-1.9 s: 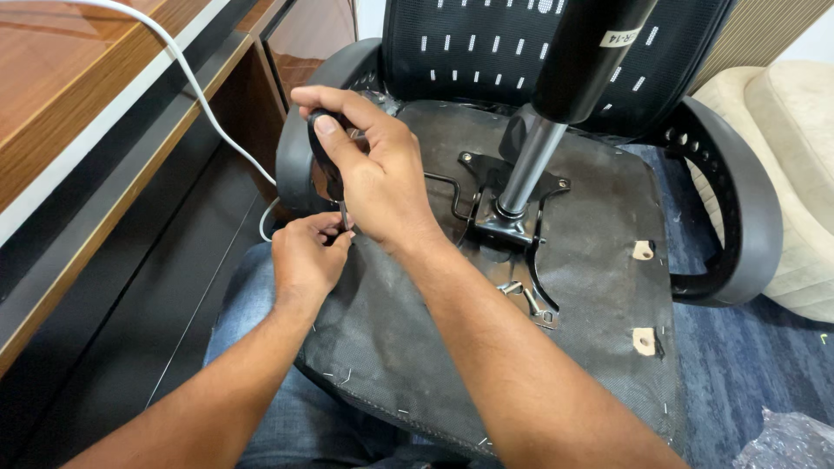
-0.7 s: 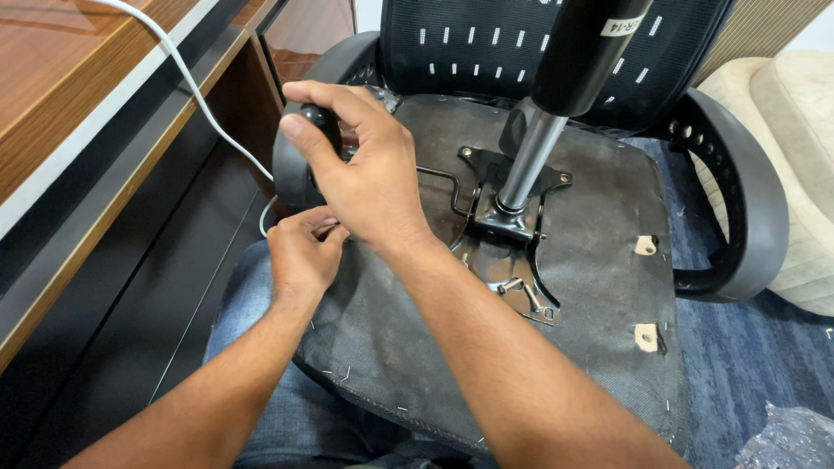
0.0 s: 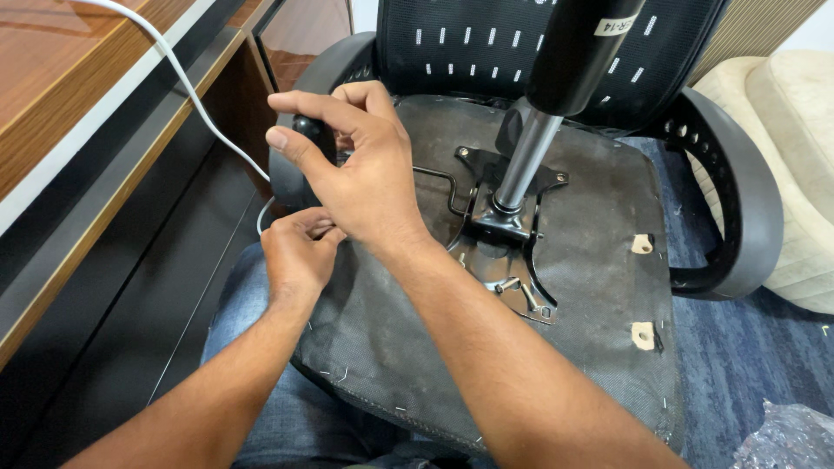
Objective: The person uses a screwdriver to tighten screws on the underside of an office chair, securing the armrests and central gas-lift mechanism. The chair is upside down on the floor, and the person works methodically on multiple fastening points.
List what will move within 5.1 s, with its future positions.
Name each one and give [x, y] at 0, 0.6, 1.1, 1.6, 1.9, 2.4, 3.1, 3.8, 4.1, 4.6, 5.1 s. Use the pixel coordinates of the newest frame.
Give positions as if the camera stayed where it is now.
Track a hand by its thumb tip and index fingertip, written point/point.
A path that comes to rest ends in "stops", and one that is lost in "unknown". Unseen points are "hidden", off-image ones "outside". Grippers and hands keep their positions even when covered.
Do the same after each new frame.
black-handled screwdriver: [322, 143] [320, 138] [323, 137] [324, 132] [338, 142] [332, 140] [306, 146] [309, 131] stops
right hand: [274, 138]/[276, 100] [274, 136]/[278, 106] [272, 133]/[273, 100] [284, 126]/[289, 85] [279, 120]/[290, 86] [281, 108]/[313, 84] [295, 112]/[282, 76] [291, 118]/[276, 86] [273, 138]/[268, 102] [268, 140]/[266, 98] [266, 138]/[268, 96]

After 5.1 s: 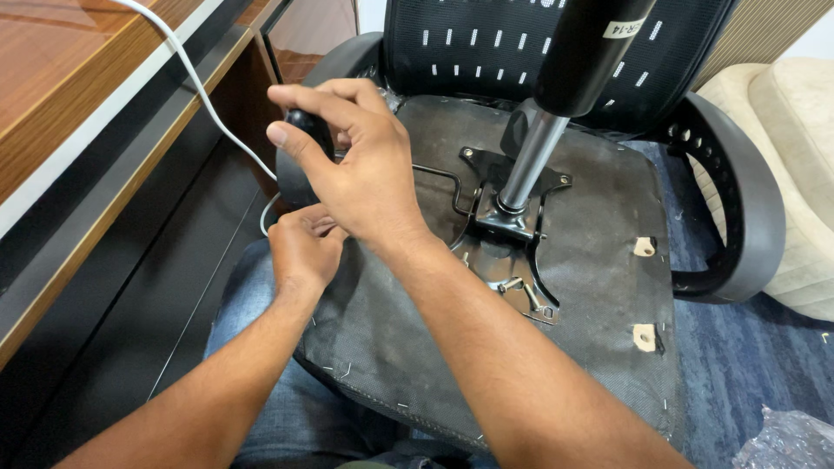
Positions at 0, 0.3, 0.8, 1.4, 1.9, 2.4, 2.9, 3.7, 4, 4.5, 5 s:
right hand: [274, 136]/[276, 94] [290, 127]/[274, 82] [278, 132]/[274, 91] [275, 127]/[276, 84] [273, 127]/[274, 91] [293, 118]/[278, 86] [287, 124]/[280, 85] [306, 112]/[280, 90] [269, 131]/[276, 102] [274, 131]/[281, 103] [286, 115]/[280, 91]

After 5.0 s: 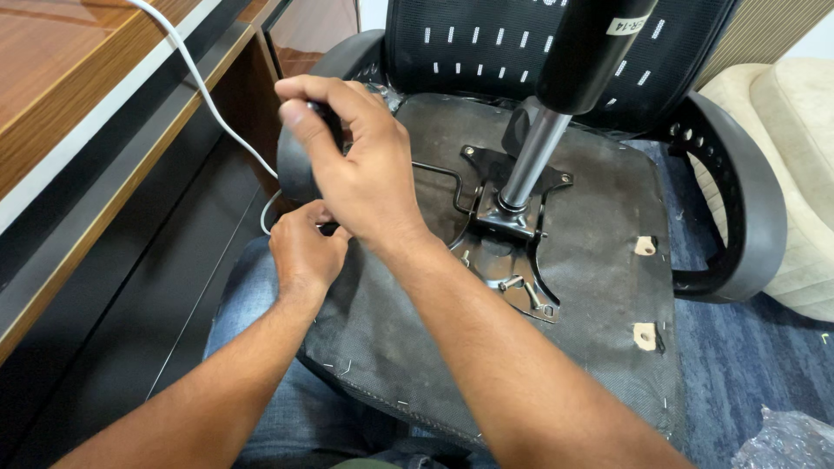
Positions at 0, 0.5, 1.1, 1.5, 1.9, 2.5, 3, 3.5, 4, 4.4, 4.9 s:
black-handled screwdriver: [328, 128] [309, 128] [312, 123] [320, 128] [329, 122] [309, 138] [331, 114] [333, 119] [339, 124] [340, 120] [336, 154]
right hand: [288, 113]/[283, 89] [288, 125]/[272, 92] [293, 124]/[282, 85] [283, 124]/[281, 80] [296, 112]/[293, 79] [305, 110]/[285, 78] [311, 111]/[297, 71] [297, 114]/[297, 64] [295, 113]/[299, 84] [308, 114]/[308, 67] [325, 113]/[310, 61]

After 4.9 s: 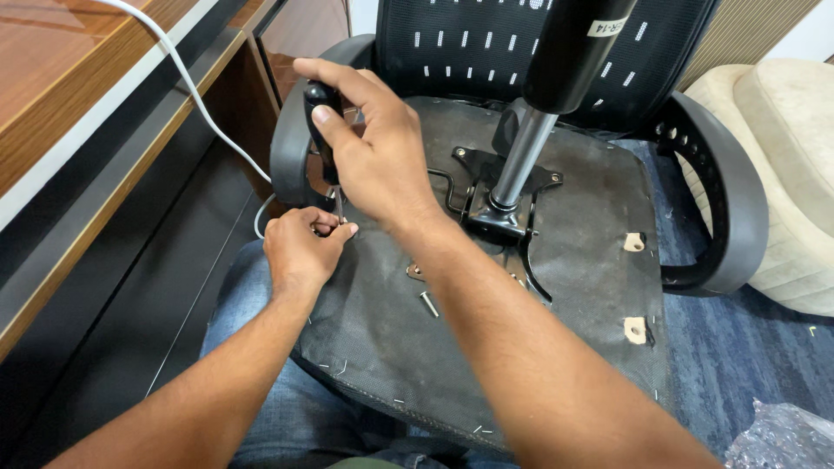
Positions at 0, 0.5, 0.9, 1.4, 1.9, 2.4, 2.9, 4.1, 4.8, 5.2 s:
left hand: [351, 228]/[334, 222] [349, 226]/[339, 219] [352, 226]/[334, 223] [348, 228]/[336, 220] [351, 227]/[334, 225] [342, 226]/[340, 214] [349, 226]/[333, 219] [350, 230]/[336, 222] [350, 221]/[350, 204] [343, 221]/[352, 203]
right hand: [316, 113]/[301, 62] [314, 110]/[302, 65] [297, 111]/[305, 71] [298, 114]/[299, 72] [317, 111]/[300, 66] [315, 116]/[301, 75] [333, 107]/[315, 61] [319, 110]/[310, 73] [318, 104]/[304, 71] [307, 99]/[316, 69]

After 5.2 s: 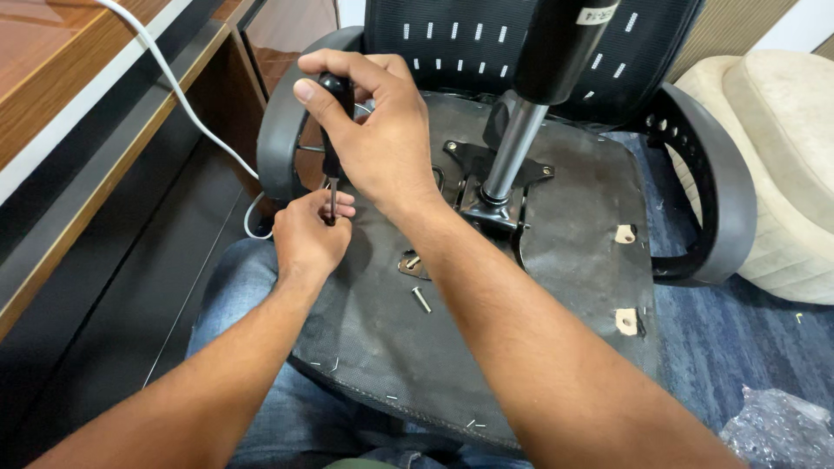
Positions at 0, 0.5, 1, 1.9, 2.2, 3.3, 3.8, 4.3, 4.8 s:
right hand: [299, 94]/[307, 63] [309, 90]/[312, 67] [310, 78]/[300, 61] [309, 61]/[293, 41] [295, 83]/[297, 58] [296, 75]/[285, 47] [300, 77]/[280, 45] [291, 88]/[281, 62] [274, 79]/[278, 62]

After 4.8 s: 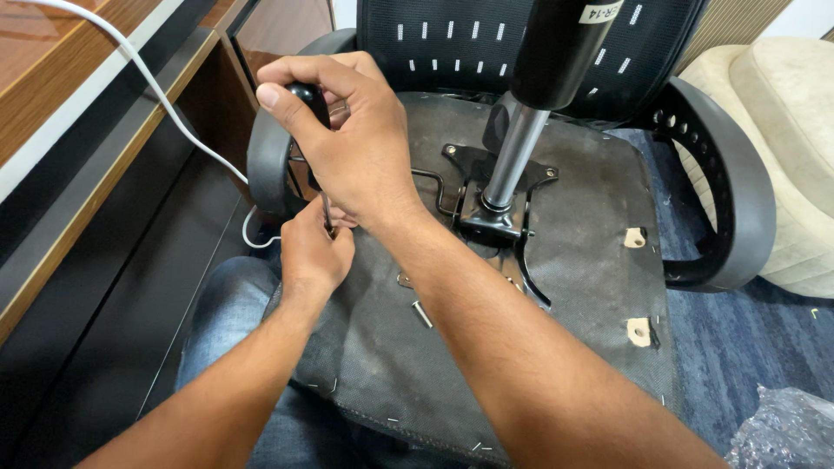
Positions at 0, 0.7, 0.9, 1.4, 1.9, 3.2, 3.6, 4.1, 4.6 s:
right hand: [260, 91]/[264, 72] [279, 81]/[254, 51] [269, 86]/[263, 67] [273, 73]/[257, 67] [277, 85]/[247, 72] [255, 104]/[260, 86] [265, 79]/[253, 80] [266, 80]/[249, 80] [255, 80]/[243, 64]

